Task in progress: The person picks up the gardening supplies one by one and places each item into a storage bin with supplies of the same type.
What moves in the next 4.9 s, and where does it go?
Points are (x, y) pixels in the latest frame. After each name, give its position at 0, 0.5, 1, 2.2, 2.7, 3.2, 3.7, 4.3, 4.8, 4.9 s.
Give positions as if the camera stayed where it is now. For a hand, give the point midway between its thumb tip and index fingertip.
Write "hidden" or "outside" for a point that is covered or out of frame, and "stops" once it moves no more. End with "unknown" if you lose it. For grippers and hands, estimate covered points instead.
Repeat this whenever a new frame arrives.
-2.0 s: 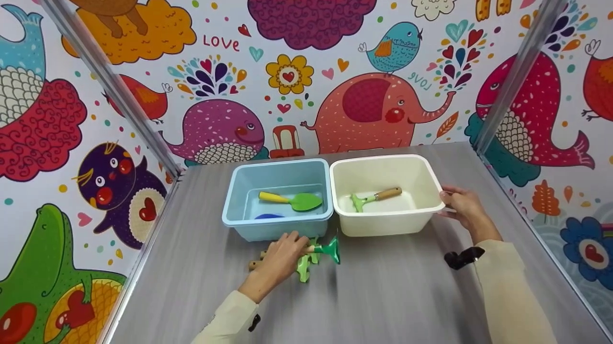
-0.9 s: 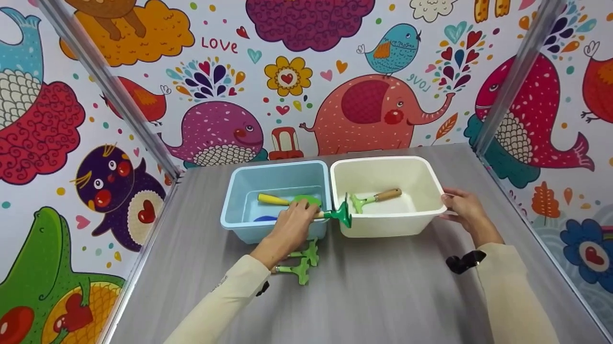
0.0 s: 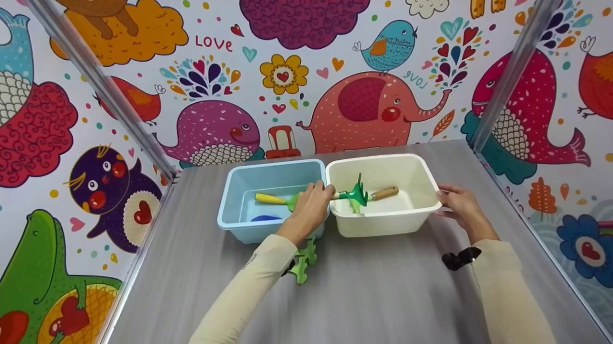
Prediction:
dark green toy rake with wooden handle: (343, 195) (347, 192) (354, 193) hidden hidden (352, 206) stops
left hand: (329, 201) (333, 196) (343, 194) (356, 202) (353, 198) (340, 210) (325, 226) (302, 251) (287, 263) (284, 265)

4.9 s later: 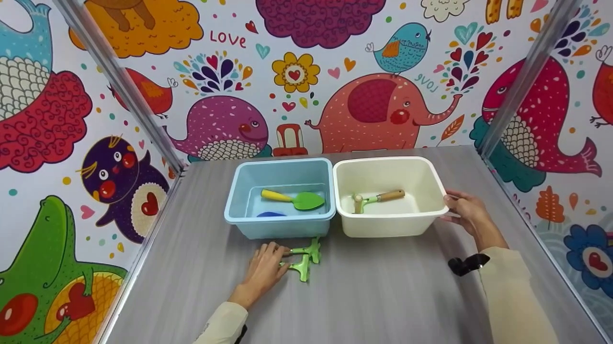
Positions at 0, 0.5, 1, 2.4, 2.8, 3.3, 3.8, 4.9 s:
light green toy rake with wooden handle: (284, 266) (284, 266) (283, 265) (286, 265) (292, 261) (304, 256) (315, 249) (340, 228)
left hand: (289, 261) (284, 267) (281, 269) (282, 269) (288, 265) (298, 262) (308, 253) (339, 236)

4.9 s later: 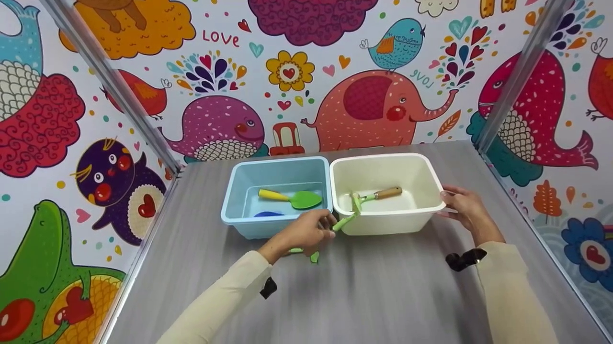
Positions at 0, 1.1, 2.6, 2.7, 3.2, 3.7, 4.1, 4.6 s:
light green toy rake with wooden handle: (336, 227) (353, 199) (358, 186) (360, 186) (376, 205) (386, 206) stops
left hand: (336, 234) (356, 203) (365, 192) (366, 192) (361, 195) (355, 194) (346, 197) (343, 207)

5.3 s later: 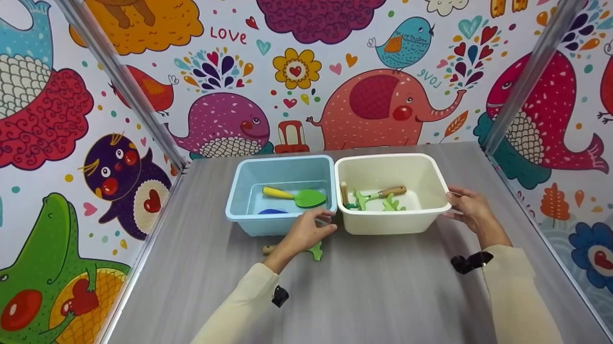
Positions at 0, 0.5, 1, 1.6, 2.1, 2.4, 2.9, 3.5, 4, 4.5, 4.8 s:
left hand: (336, 225) (324, 234) (312, 243) (294, 250) (292, 253) (293, 254) (292, 254) (291, 253) (293, 253) (299, 255) (302, 257)

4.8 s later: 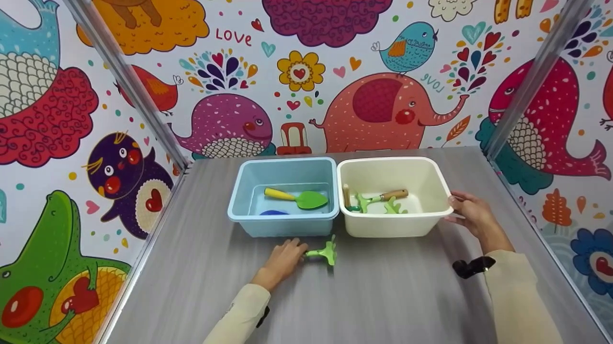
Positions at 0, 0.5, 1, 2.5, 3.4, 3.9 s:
light green toy rake with wooden handle: (306, 253) (315, 245) (321, 237) (343, 217) (353, 201) (361, 197)
left hand: (304, 259) (313, 249) (318, 245) (343, 225) (354, 210) (364, 207)

